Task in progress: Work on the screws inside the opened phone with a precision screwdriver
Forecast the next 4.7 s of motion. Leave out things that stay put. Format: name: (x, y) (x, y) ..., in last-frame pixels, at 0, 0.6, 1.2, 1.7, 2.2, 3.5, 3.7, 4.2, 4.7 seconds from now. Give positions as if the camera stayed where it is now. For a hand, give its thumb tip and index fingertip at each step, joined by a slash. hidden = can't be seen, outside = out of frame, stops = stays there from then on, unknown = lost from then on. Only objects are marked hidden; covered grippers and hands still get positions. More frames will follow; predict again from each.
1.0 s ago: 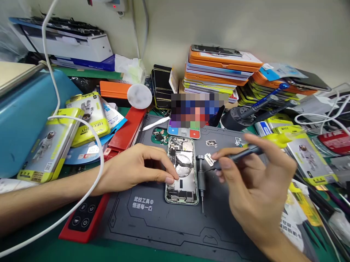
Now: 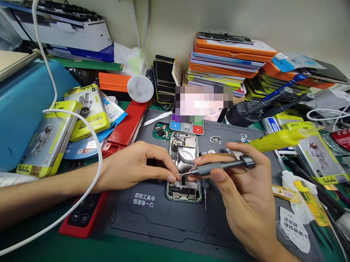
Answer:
gray precision screwdriver: (218, 168) (214, 165) (217, 166) (219, 169) (213, 168) (208, 195) (195, 181) (189, 181) (178, 187)
left hand: (177, 178)/(179, 181) (177, 182)/(181, 180) (178, 181)/(180, 180) (177, 183)/(180, 182) (177, 187)/(180, 184) (178, 150)/(168, 158) (176, 151)/(168, 159) (176, 154)/(169, 161) (177, 158)/(167, 166)
right hand: (216, 165)/(230, 146) (215, 163)/(224, 142) (216, 166)/(227, 147) (220, 166)/(232, 146) (216, 165)/(224, 146) (187, 195)/(195, 178) (183, 180)/(171, 163) (189, 174)/(165, 166) (194, 217)/(177, 171)

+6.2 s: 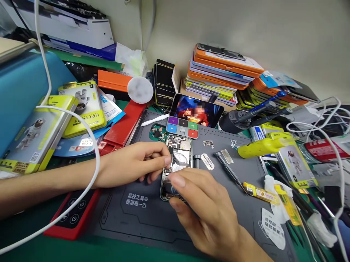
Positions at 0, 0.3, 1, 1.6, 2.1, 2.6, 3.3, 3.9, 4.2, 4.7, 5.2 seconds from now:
gray precision screwdriver: (173, 188) (175, 187) (177, 185) (180, 183) (182, 183) (185, 169) (170, 171) (180, 169) (198, 159) (202, 161) (200, 157)
left hand: (176, 164)/(166, 169) (176, 165)/(165, 171) (176, 165)/(165, 172) (179, 162)/(164, 170) (172, 138)/(144, 158) (166, 157)/(149, 171) (171, 160)/(151, 173) (171, 159)/(154, 175) (173, 159)/(168, 165) (171, 175)/(173, 179) (172, 176)/(175, 182)
right hand: (183, 194)/(166, 182) (181, 192)/(170, 177) (180, 190)/(174, 170) (181, 194)/(177, 166) (181, 191)/(188, 164) (182, 178)/(195, 152) (174, 179)/(163, 159) (177, 181)/(192, 152) (192, 167)/(211, 136) (201, 167)/(219, 136) (203, 159)/(216, 135)

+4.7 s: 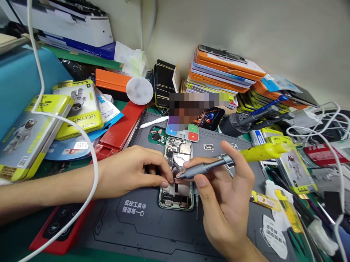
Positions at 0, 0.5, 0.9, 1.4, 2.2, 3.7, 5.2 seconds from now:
left hand: (170, 182)/(172, 186) (172, 183)/(174, 189) (171, 186)/(175, 187) stops
right hand: (202, 174)/(222, 142) (204, 165)/(218, 140) (203, 164)/(216, 138) (205, 163)/(214, 139) (204, 164)/(214, 139) (202, 162)/(210, 139) (203, 162)/(216, 139)

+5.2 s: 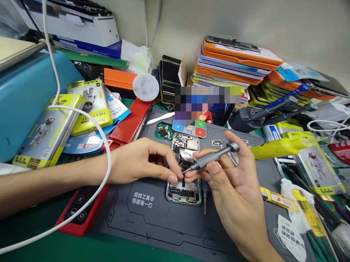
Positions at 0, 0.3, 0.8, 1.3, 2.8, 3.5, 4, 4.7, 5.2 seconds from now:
gray precision screwdriver: (209, 159) (209, 158) (204, 159) (203, 159) (204, 160) (204, 161) (220, 164) (202, 172) (196, 169)
left hand: (179, 183)/(182, 179) (178, 183)/(180, 179) (179, 184)/(180, 182) (179, 187)/(181, 183) (178, 187)/(180, 184) (180, 188)/(182, 185) (176, 144)/(169, 157) (177, 148)/(168, 159) (176, 147)/(168, 159)
right hand: (211, 157)/(225, 133) (210, 157)/(224, 133) (208, 157)/(216, 133) (207, 157)/(215, 133) (209, 158)/(217, 133) (210, 158)/(217, 133) (216, 169)/(250, 137) (190, 177)/(214, 153) (188, 175)/(176, 157)

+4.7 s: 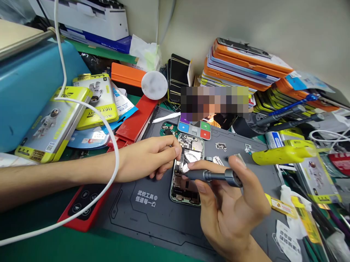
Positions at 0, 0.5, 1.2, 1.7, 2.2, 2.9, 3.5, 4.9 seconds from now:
gray precision screwdriver: (211, 175) (205, 172) (197, 172) (192, 177) (195, 179) (205, 174) (237, 163) hidden
left hand: (184, 149)/(174, 159) (182, 148)/(174, 159) (184, 151)/(174, 161) (188, 151)/(174, 164) (188, 153)/(175, 165) (189, 157)/(179, 167) (190, 160)/(170, 176) (187, 161)/(166, 177)
right hand: (196, 180)/(228, 158) (194, 177)/(185, 159) (186, 181)/(204, 155) (198, 190)/(209, 159) (200, 188)/(204, 159) (200, 180)/(223, 150) (235, 155)/(235, 135) (211, 161)/(206, 158)

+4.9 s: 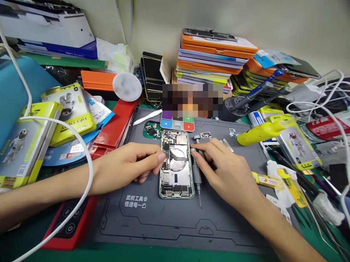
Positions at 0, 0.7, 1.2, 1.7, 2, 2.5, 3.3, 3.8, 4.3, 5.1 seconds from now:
gray precision screwdriver: hidden (203, 164) (207, 150) (216, 145) (215, 149) (208, 160) (177, 176) (167, 180) (170, 180) (198, 166)
left hand: (168, 155)/(151, 175) (169, 157)/(151, 176) (169, 158)/(153, 176) (170, 158)/(154, 175) (169, 158)/(155, 175) (170, 153)/(153, 169) (171, 154)/(150, 169) (172, 153)/(151, 170) (169, 161)/(160, 173) (171, 171)/(165, 179)
right hand: (195, 151)/(192, 149) (201, 147)/(198, 150) (203, 149)/(201, 140) (211, 147)/(217, 119) (214, 148)/(213, 123) (199, 164)/(220, 130) (177, 182)/(174, 160) (175, 186)/(157, 168) (180, 191)/(172, 162) (197, 174)/(215, 142)

